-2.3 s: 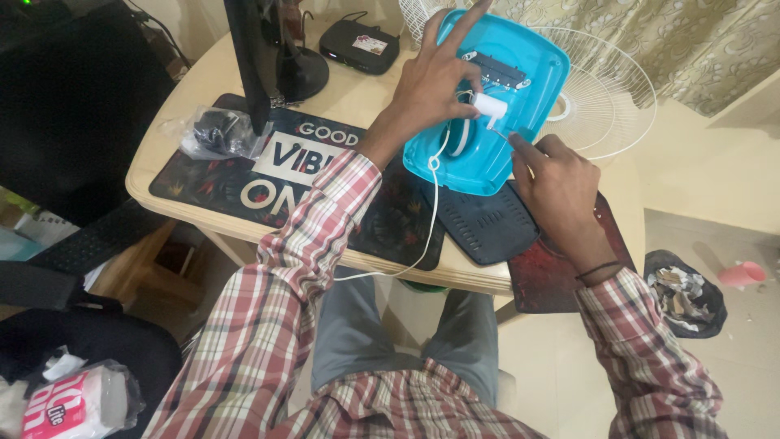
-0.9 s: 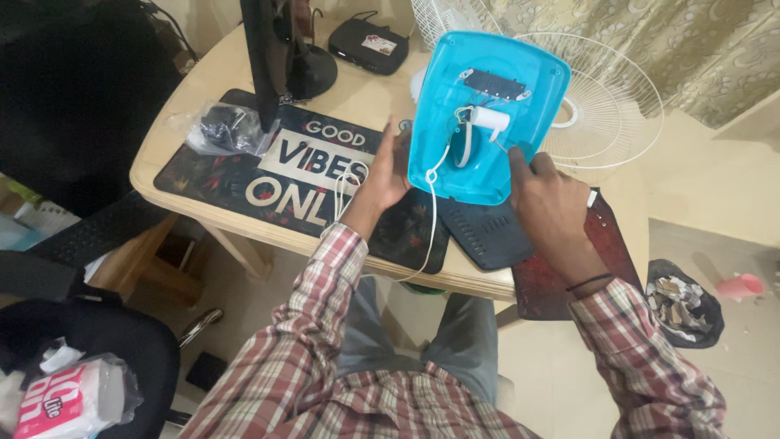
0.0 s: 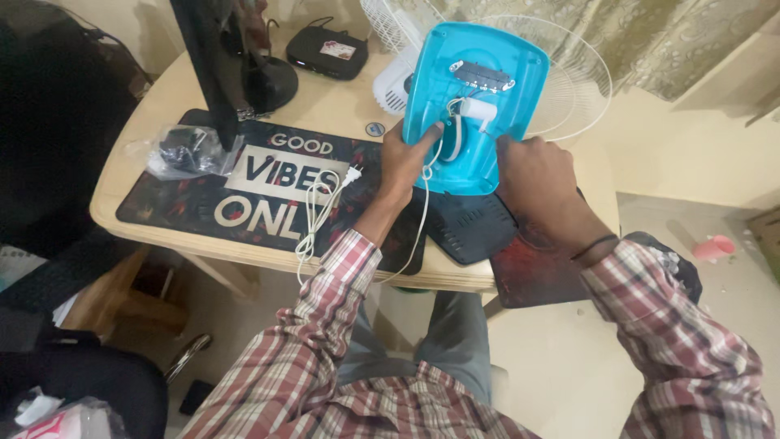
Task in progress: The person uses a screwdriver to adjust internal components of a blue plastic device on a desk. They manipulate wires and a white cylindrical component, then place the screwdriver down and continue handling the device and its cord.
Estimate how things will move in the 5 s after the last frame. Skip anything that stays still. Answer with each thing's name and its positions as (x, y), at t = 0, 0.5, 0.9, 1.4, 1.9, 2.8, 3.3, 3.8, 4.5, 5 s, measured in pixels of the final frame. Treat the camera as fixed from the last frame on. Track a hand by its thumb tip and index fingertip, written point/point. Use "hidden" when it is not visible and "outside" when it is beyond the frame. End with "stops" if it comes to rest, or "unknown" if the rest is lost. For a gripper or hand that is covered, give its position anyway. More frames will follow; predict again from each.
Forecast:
yellow-handled screwdriver: (498, 140) (502, 156) (527, 156) (499, 141) (499, 139) (492, 140) (495, 150) (523, 136) (494, 145) (489, 138)
left hand: (439, 126)/(436, 120) (445, 121)/(430, 112) (405, 99)/(409, 100) (408, 93)/(400, 98) (407, 93)/(406, 102) (415, 101)/(410, 103) (418, 100)/(412, 105) (405, 92)/(394, 98) (402, 85)/(399, 94) (404, 89)/(400, 95)
right hand: (506, 159)/(509, 152) (504, 150)/(484, 156) (516, 155)/(522, 135) (501, 154)/(501, 136) (501, 153)/(500, 135) (502, 157)/(506, 151) (502, 149)/(488, 163) (522, 144)/(523, 125) (496, 158)/(497, 145) (501, 154)/(503, 146)

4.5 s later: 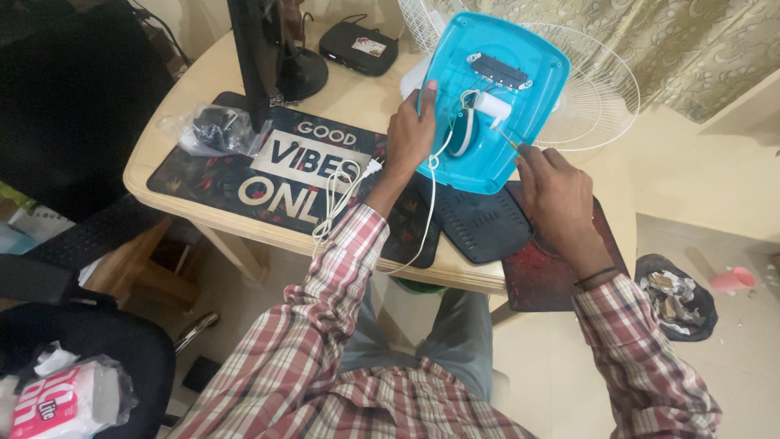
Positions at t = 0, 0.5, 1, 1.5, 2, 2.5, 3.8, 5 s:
yellow-handled screwdriver: (518, 149) (513, 142) (517, 140) (512, 156) (519, 137) (503, 134) (503, 137) (514, 161)
left hand: (432, 83)/(427, 93) (433, 87)/(428, 94) (441, 90)/(432, 95) (442, 90)/(434, 98) (427, 80)/(416, 90) (424, 77)/(421, 89) (427, 79)/(416, 89) (442, 97)/(434, 104)
right hand: (519, 162)/(521, 149) (524, 159)/(526, 151) (519, 140)/(523, 140) (525, 153)/(509, 158) (523, 153)/(521, 134) (510, 154)/(505, 132) (510, 155)/(504, 136) (523, 157)/(503, 157)

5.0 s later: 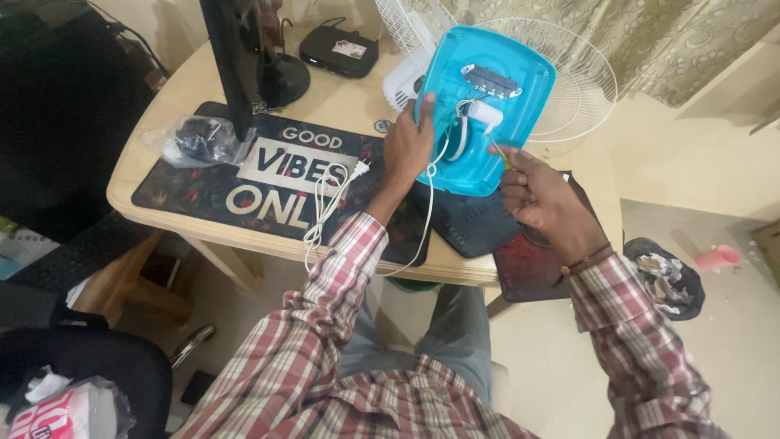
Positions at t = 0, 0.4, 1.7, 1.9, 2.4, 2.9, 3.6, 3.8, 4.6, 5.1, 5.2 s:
yellow-handled screwdriver: (503, 156) (512, 142) (501, 139) (499, 140) (500, 139) (495, 137) (506, 155) (501, 156) (504, 140) stops
left hand: (430, 96)/(421, 103) (419, 89)/(413, 96) (414, 87)/(412, 96) (415, 87)/(411, 96) (417, 86)/(408, 95) (421, 90)/(415, 98) (431, 95)/(424, 101) (429, 93)/(422, 99) (420, 86)/(413, 94) stops
right hand: (512, 151)/(492, 153) (512, 158)/(515, 137) (504, 157)/(503, 139) (503, 156)/(499, 138) (503, 154)/(502, 139) (508, 158)/(508, 141) (515, 151)/(497, 162) (509, 149)/(487, 155) (507, 151)/(509, 139) stops

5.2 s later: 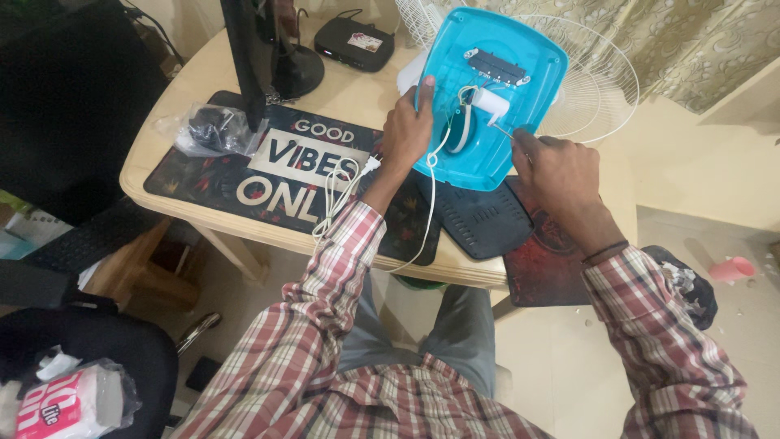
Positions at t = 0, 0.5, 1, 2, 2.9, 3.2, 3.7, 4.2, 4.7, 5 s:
left hand: (430, 81)/(425, 90) (430, 82)/(425, 92) (439, 88)/(430, 93) (450, 94)/(434, 99) (424, 75)/(420, 85) (425, 75)/(420, 86) (428, 77)/(421, 87) (446, 86)/(434, 94) (441, 82)/(429, 88) (426, 76)/(421, 87)
right hand: (515, 148)/(519, 139) (513, 149)/(518, 148) (517, 156)/(521, 152) (515, 139)/(512, 158) (516, 146)/(516, 134) (522, 149)/(512, 133) (523, 160)/(514, 131) (514, 148)/(520, 149) (521, 140)/(499, 150) (535, 137)/(516, 138)

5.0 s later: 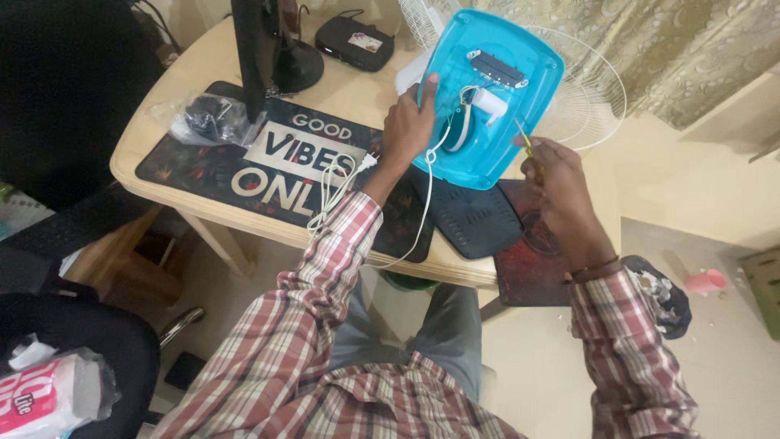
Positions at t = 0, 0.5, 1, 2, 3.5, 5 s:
yellow-handled screwdriver: (526, 143) (509, 132) (503, 130) (508, 146) (504, 128) (500, 128)
right hand: (536, 143)/(517, 143) (512, 149)/(510, 132) (526, 161)/(511, 129) (519, 143)/(502, 158) (514, 143)/(510, 124) (522, 144)/(515, 132)

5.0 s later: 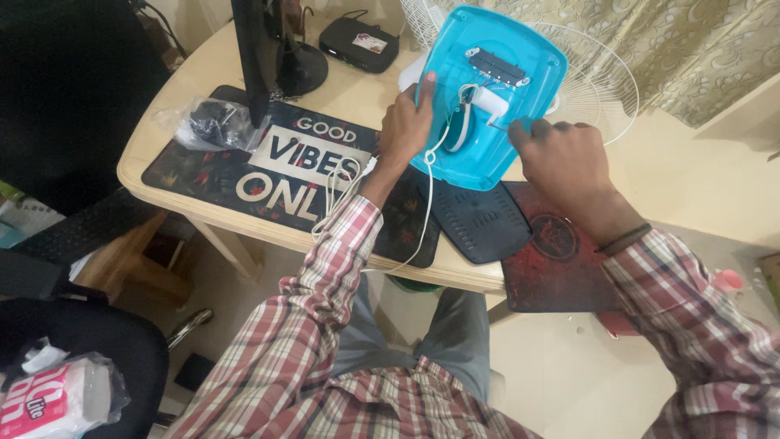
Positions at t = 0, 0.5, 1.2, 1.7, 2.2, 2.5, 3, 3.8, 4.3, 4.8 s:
table fan with blue plastic base: (489, 99) (497, 105) (513, 114) (505, 113) (493, 98) (493, 93) (490, 93) (493, 95) (500, 96) (507, 101)
yellow-handled screwdriver: (508, 130) (507, 136) (523, 153) (512, 163) (541, 131) (521, 128) (516, 125) (511, 128) (514, 128) (520, 141)
left hand: (432, 76)/(425, 89) (446, 86)/(433, 92) (469, 95)/(449, 100) (459, 95)/(446, 107) (438, 75)/(428, 86) (435, 65)/(428, 82) (435, 63)/(426, 81) (439, 67)/(431, 85) (451, 73)/(440, 77) (457, 78)/(443, 79)
right hand: (531, 147)/(524, 135) (521, 158)/(529, 145) (525, 159)/(519, 170) (517, 157)/(511, 165) (534, 137)/(542, 126) (525, 145)/(531, 121) (522, 132)/(529, 118) (538, 145)/(529, 120) (532, 147)/(537, 143) (522, 139)/(509, 160)

